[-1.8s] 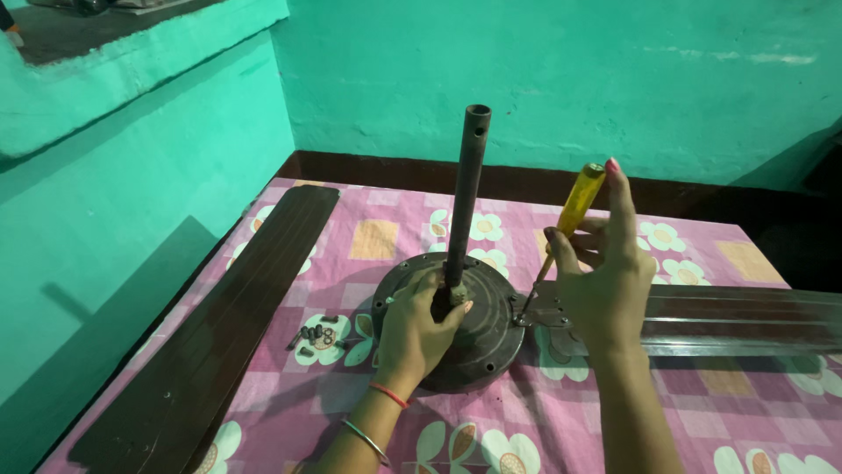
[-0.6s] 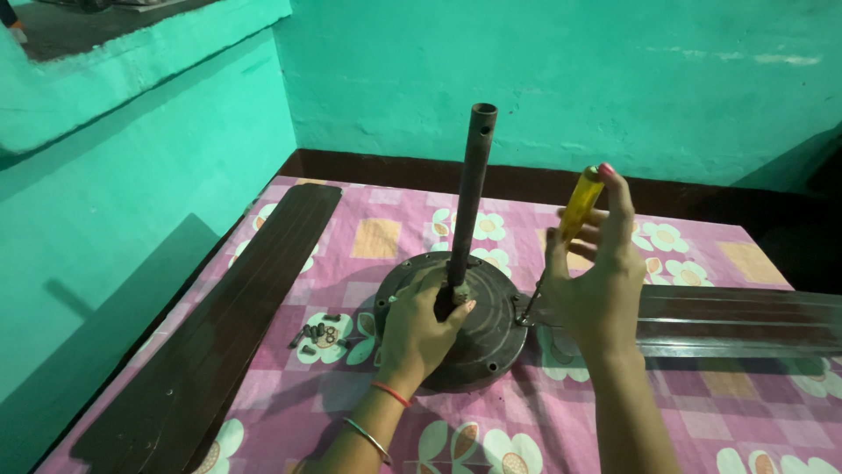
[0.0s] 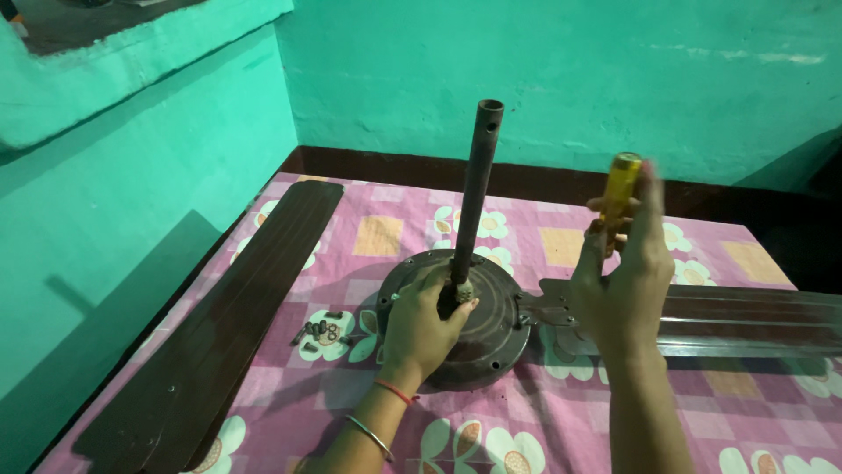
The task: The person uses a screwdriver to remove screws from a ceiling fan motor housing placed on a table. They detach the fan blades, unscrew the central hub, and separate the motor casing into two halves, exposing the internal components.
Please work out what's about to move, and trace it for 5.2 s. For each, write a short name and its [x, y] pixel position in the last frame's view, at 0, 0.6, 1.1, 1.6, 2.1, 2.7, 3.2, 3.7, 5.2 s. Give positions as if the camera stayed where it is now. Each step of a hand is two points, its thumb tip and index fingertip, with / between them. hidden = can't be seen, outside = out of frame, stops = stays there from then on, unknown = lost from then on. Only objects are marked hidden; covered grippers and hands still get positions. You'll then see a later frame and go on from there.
yellow-handled screwdriver: [610, 221] [560, 314] [545, 334] [555, 398] stops
left hand: [473, 299]/[459, 268] [475, 299]/[458, 275] [473, 298]/[455, 273] [473, 302]/[454, 280] [473, 301]/[454, 281] [480, 305]/[453, 264] [419, 274]/[396, 252] [294, 270]/[294, 270] [294, 262]/[301, 275]
right hand: [603, 230]/[652, 160] [547, 320]/[548, 311] [534, 349]/[536, 344] [573, 406]/[537, 396] [541, 392]/[526, 357] [537, 378]/[531, 380] [495, 356]/[493, 338] [346, 320]/[343, 309] [320, 312]/[317, 301]

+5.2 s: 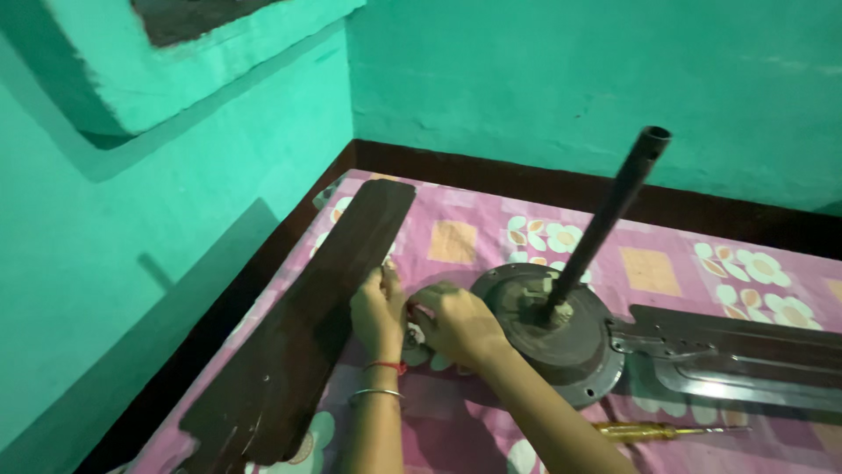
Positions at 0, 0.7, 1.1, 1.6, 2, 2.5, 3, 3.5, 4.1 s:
yellow-handled screwdriver: [664, 432] [664, 432] [660, 434] [780, 316] [727, 267] [696, 251] [693, 252] [700, 252] [704, 248]
left hand: [392, 261]/[393, 273] [536, 287]/[514, 261] [584, 327]/[561, 279] [575, 327]/[557, 287] [577, 323]/[561, 280] [578, 318]/[562, 288] [575, 322]/[563, 287] [592, 328]/[557, 281] [587, 317]/[565, 285]
right hand: [418, 315]/[414, 303] [643, 395]/[641, 378] [637, 448]/[621, 418] [781, 317]/[812, 274] [717, 241]/[798, 190] [673, 226]/[750, 175] [671, 226]/[754, 170] [677, 245]/[751, 175] [676, 237]/[735, 180]

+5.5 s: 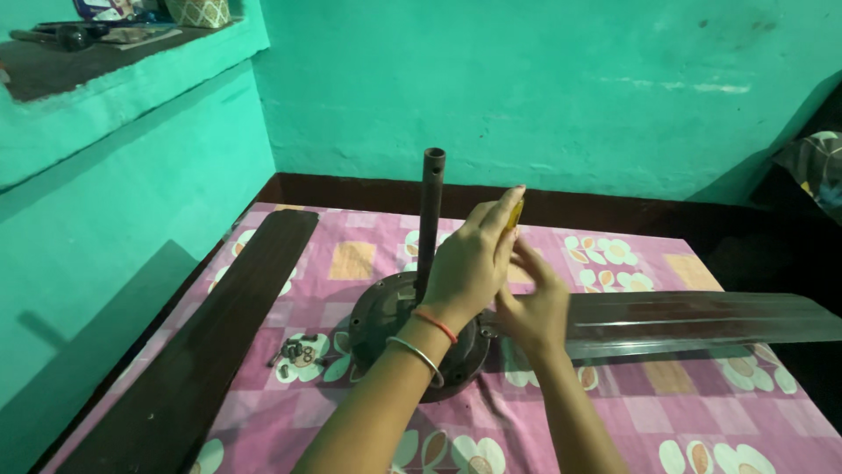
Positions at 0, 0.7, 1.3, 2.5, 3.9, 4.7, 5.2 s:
right hand: [498, 268]/[517, 233] [559, 328]/[557, 322] stops

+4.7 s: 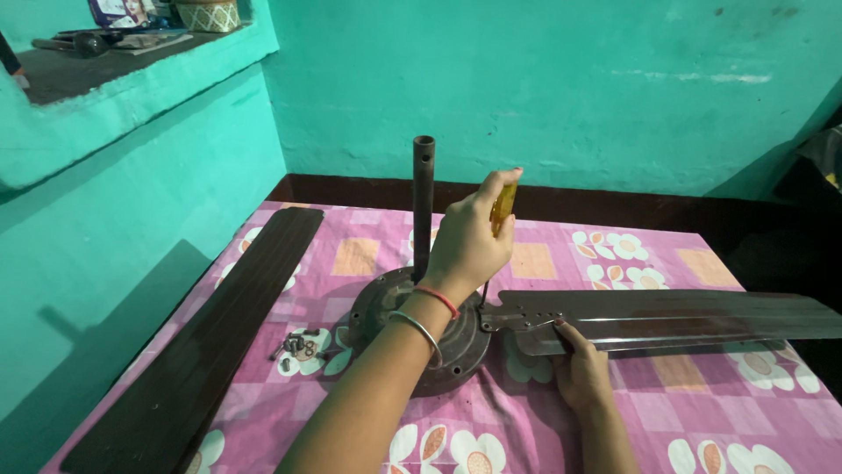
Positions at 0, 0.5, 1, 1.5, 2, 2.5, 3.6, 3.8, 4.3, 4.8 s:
left hand: [517, 214]/[518, 169] [517, 213]/[514, 165] [517, 216]/[513, 168] [521, 222]/[518, 167] [516, 216]/[522, 156] [524, 215]/[526, 161] [515, 203]/[515, 151] [518, 213]/[512, 171] [521, 213]/[518, 171] [519, 209]/[521, 164]

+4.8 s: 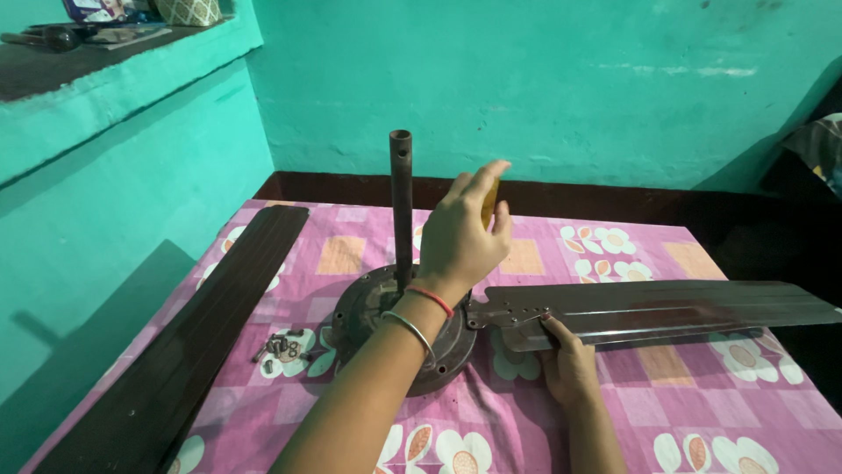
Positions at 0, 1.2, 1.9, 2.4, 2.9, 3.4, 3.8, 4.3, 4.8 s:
right hand: [548, 318]/[549, 312] [548, 317]/[548, 312] [534, 329]/[537, 315] [547, 317]/[551, 311] stops

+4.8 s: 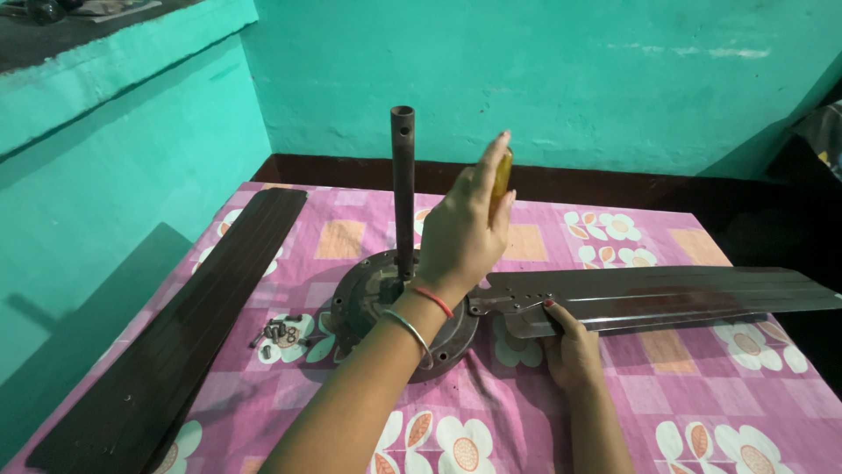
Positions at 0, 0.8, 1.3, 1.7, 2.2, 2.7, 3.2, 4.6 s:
yellow-handled screwdriver: [495, 208] [483, 270] [476, 269] [341, 277] [281, 300] [308, 296] [488, 400] [413, 464]
dark brown fan blade: [655, 296] [650, 299] [644, 303] [631, 302] [615, 304] [632, 304] [654, 304] [316, 99]
left hand: [511, 191]/[501, 130] [480, 279]/[479, 271] [477, 275]/[474, 267] [393, 279]/[393, 275] [303, 307]/[299, 309] [334, 297]/[344, 271] [496, 412]/[509, 391] [244, 149]/[228, 116]
right hand: [549, 302]/[553, 295] [551, 306]/[555, 300] [553, 306]/[550, 303] [551, 306]/[546, 302] [554, 304]/[553, 301] [572, 309]/[563, 305] [573, 313]/[575, 307] [295, 193]/[318, 167]

